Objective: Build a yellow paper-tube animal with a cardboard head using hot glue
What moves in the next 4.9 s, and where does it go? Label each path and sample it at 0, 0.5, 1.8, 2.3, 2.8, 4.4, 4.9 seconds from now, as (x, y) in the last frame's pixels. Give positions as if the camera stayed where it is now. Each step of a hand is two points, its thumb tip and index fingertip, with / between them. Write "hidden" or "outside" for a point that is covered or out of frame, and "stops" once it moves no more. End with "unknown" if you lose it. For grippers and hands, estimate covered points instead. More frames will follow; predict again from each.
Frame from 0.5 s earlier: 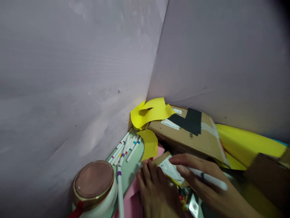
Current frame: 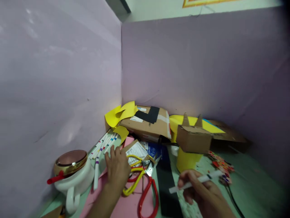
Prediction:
white marker with dark green tip: (196, 182) hidden (211, 213) (201, 213) (192, 208) (183, 201) (179, 197)
yellow-handled scissors: (138, 171) (138, 171) (131, 175) (121, 172) (112, 164) (116, 161) (116, 161)
red-handled scissors: (148, 189) (148, 189) (145, 177) (136, 185) (116, 170) (126, 167) (126, 167)
cardboard scrap with white label: (135, 153) (118, 144) stops
pink paper sheet: (122, 197) (126, 199) (141, 217) stops
left hand: (124, 158)/(125, 152) (110, 152)/(109, 150) (152, 173)/(151, 165) (134, 164)/(137, 162) (140, 153)/(140, 151) (178, 178)/(170, 183) unknown

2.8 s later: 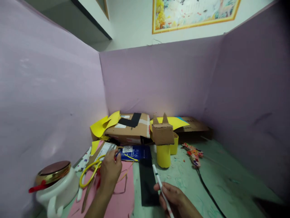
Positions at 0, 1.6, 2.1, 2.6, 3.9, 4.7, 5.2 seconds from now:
white marker with dark green tip: (163, 191) (152, 184) (151, 184) (151, 183) (148, 176) (156, 192) (155, 189)
red-handled scissors: (100, 174) (111, 170) stops
left hand: (121, 155)/(122, 153) (146, 165)/(142, 173) unknown
right hand: (158, 184)/(153, 190) (156, 197)/(156, 197) unknown

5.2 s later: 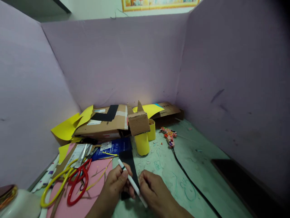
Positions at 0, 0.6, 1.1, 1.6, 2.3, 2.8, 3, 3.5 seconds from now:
white marker with dark green tip: (132, 182) (135, 177) (133, 181) (138, 187) (145, 194) (147, 192) (147, 191) (144, 182)
white marker cap: hidden hidden hidden hidden (95, 161) (112, 160) (118, 166) (122, 173)
left hand: (130, 169)/(130, 177) (103, 153)/(101, 150) (121, 159)/(124, 160) (130, 173)/(133, 179) (96, 157)/(97, 171) (112, 157)/(111, 169) (118, 160)/(118, 169) (124, 167)/(123, 178)
right hand: (140, 180)/(142, 190) (135, 176)/(136, 187) (135, 182)/(131, 193) (140, 186)/(134, 199) (137, 190)/(142, 204) (138, 182)/(135, 195) (138, 179)/(133, 192) (137, 182)/(132, 185)

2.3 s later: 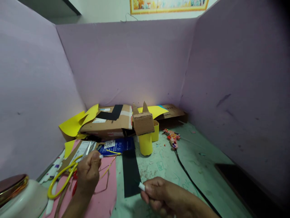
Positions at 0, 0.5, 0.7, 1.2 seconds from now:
white marker with dark green tip: (150, 192) (152, 190) (151, 189) (147, 181)
white marker cap: (101, 157) (117, 158) (123, 163) (127, 170)
left hand: (102, 153)/(103, 167) (117, 155)/(115, 166) (124, 158)/(123, 167) (129, 165)/(128, 175)
right hand: (142, 187)/(146, 201) (144, 179)/(140, 193) (143, 177)/(137, 189) (141, 181)/(135, 183)

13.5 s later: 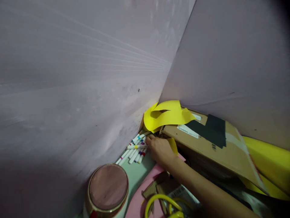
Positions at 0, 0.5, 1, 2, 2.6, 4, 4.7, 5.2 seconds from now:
right hand: (151, 145)/(148, 145) (250, 213)/(239, 212) outside unknown

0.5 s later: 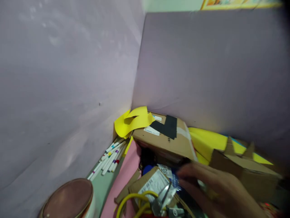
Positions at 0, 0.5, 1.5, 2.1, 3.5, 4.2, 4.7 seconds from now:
white marker with dark green tip: (206, 189) outside outside outside outside outside outside
white marker cap: hidden hidden (178, 196) hidden outside outside outside
right hand: (178, 180)/(175, 182) outside outside outside outside outside outside

